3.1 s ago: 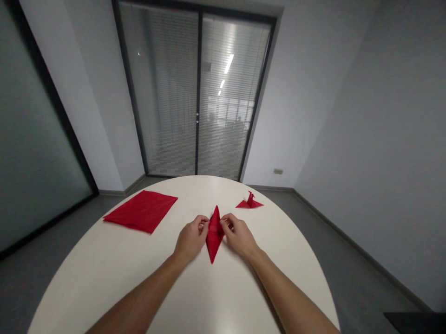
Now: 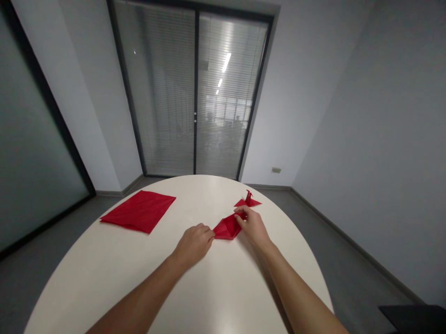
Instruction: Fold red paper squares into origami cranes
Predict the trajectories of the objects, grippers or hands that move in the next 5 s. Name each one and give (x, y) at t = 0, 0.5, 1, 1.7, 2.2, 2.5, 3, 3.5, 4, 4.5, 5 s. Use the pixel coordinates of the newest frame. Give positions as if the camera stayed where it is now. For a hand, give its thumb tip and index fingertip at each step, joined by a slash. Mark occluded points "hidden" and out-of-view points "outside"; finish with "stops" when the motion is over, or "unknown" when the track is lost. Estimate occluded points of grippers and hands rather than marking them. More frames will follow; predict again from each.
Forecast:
left hand: (211, 237)/(212, 241) (218, 247)/(217, 249) (218, 247)/(217, 250) (213, 241)/(218, 238) (210, 236)/(213, 235) (210, 235)/(210, 239) (208, 235)/(214, 230) (207, 235)/(212, 237) (205, 236)/(212, 238) (206, 236)/(212, 237) (207, 233)/(209, 232)
right hand: (238, 217)/(234, 212) (233, 223)/(227, 217) (235, 221)/(230, 222) (243, 220)/(237, 217) (235, 217)/(234, 211) (233, 224)/(233, 214) (233, 221)/(231, 218) (237, 221)/(237, 216) (238, 218)/(240, 220) (240, 214)/(241, 213) (239, 221)/(235, 221)

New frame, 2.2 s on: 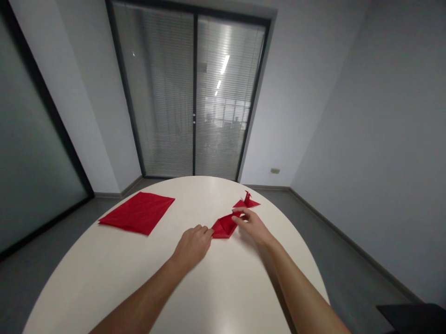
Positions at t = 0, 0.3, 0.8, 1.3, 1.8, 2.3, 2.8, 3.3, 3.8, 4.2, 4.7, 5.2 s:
right hand: (233, 217)/(232, 211) (231, 224)/(232, 214) (231, 221)/(230, 219) (235, 221)/(235, 216) (236, 218)/(239, 221) (238, 214)/(239, 214) (237, 221)/(234, 221) (238, 226)/(236, 229) (235, 223)/(233, 225) stops

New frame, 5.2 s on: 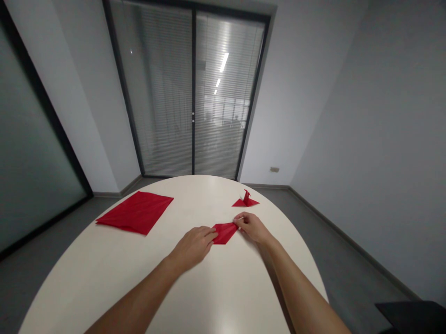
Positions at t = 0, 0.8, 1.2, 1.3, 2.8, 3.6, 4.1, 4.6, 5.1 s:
partly folded red origami paper: (222, 233) (223, 233) (218, 232) (217, 232) (214, 230) (212, 229) (213, 230) (212, 230) (209, 227)
left hand: (210, 240)/(219, 235) (208, 242)/(220, 237) (211, 242)/(219, 239) (212, 241)/(219, 239) (210, 238)/(213, 235) (209, 235)/(212, 236) (205, 229)/(206, 234) (202, 231)/(207, 230) (208, 236)/(209, 236)
right hand: (234, 221)/(234, 222) (234, 223)/(235, 223) (216, 229)/(210, 223) (214, 234)/(214, 222) (216, 240)/(215, 221) (220, 235)/(213, 232) (224, 232)/(222, 237) (228, 232)/(219, 233) (225, 239)/(218, 242)

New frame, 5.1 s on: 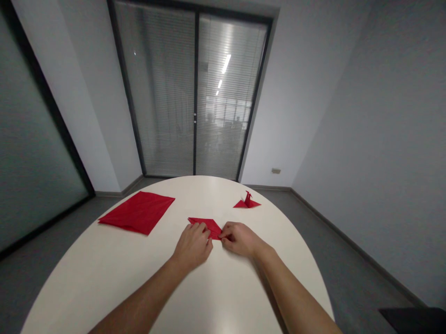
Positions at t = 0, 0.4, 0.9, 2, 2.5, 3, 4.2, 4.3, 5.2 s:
left hand: (209, 238)/(210, 237) (211, 236)/(214, 233) (211, 238)/(213, 232) (210, 239)/(215, 230) (211, 244)/(215, 231) (209, 240)/(214, 238) (210, 235)/(213, 237) stops
right hand: (226, 240)/(219, 243) (225, 237)/(216, 232) (221, 243)/(217, 241) (219, 246)/(214, 246) (221, 251)/(217, 251) (220, 256)/(217, 251) (225, 248)/(213, 244) (226, 249)/(212, 246) (228, 251)/(227, 256)

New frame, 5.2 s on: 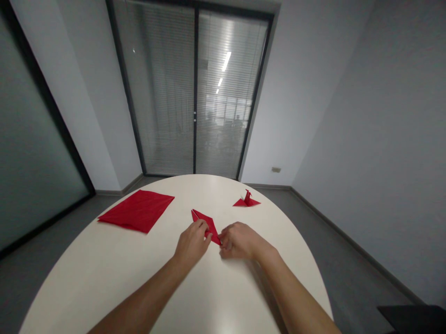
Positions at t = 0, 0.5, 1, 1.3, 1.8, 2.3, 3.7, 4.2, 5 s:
partly folded red origami paper: (208, 226) (209, 227) (216, 232) (218, 232) (217, 233) (217, 233) (217, 230) (216, 230) (216, 225)
left hand: (208, 233)/(208, 234) (214, 239)/(211, 230) (216, 248)/(220, 234) (213, 245)/(221, 237) (211, 241)/(218, 236) (215, 259)/(218, 237) (204, 238)/(216, 236) (202, 239)/(215, 239) (204, 237)/(195, 225)
right hand: (227, 249)/(226, 254) (229, 231)/(217, 224) (227, 236)/(213, 231) (229, 236)/(214, 230) (224, 240)/(213, 235) (229, 240)/(212, 234) (224, 228)/(217, 222) (223, 232)/(214, 231) (210, 241)/(217, 222)

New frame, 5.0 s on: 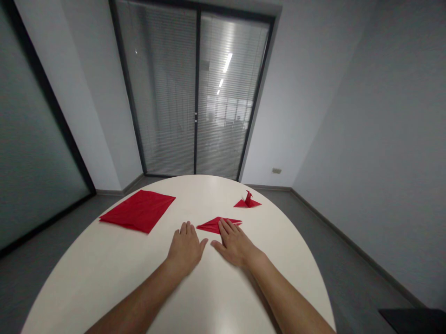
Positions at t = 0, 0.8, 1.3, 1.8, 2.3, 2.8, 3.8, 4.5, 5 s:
partly folded red origami paper: (217, 225) (217, 225) (215, 225) (215, 227) (215, 230) (216, 231) (216, 237) stops
left hand: (205, 238)/(196, 225) (213, 245)/(212, 226) (212, 243)/(211, 226) (213, 240)/(212, 228) (211, 237)/(212, 237) (210, 236)/(210, 239) (208, 235)/(207, 235) (206, 232)/(205, 237) (202, 236)/(199, 241)
right hand: (211, 241)/(218, 223) (219, 236)/(220, 217) (216, 237)/(216, 222) (220, 238)/(215, 223) (222, 235)/(214, 233) (222, 231)/(219, 235) (219, 235)/(215, 230) (219, 232)/(214, 232) (220, 233)/(216, 234)

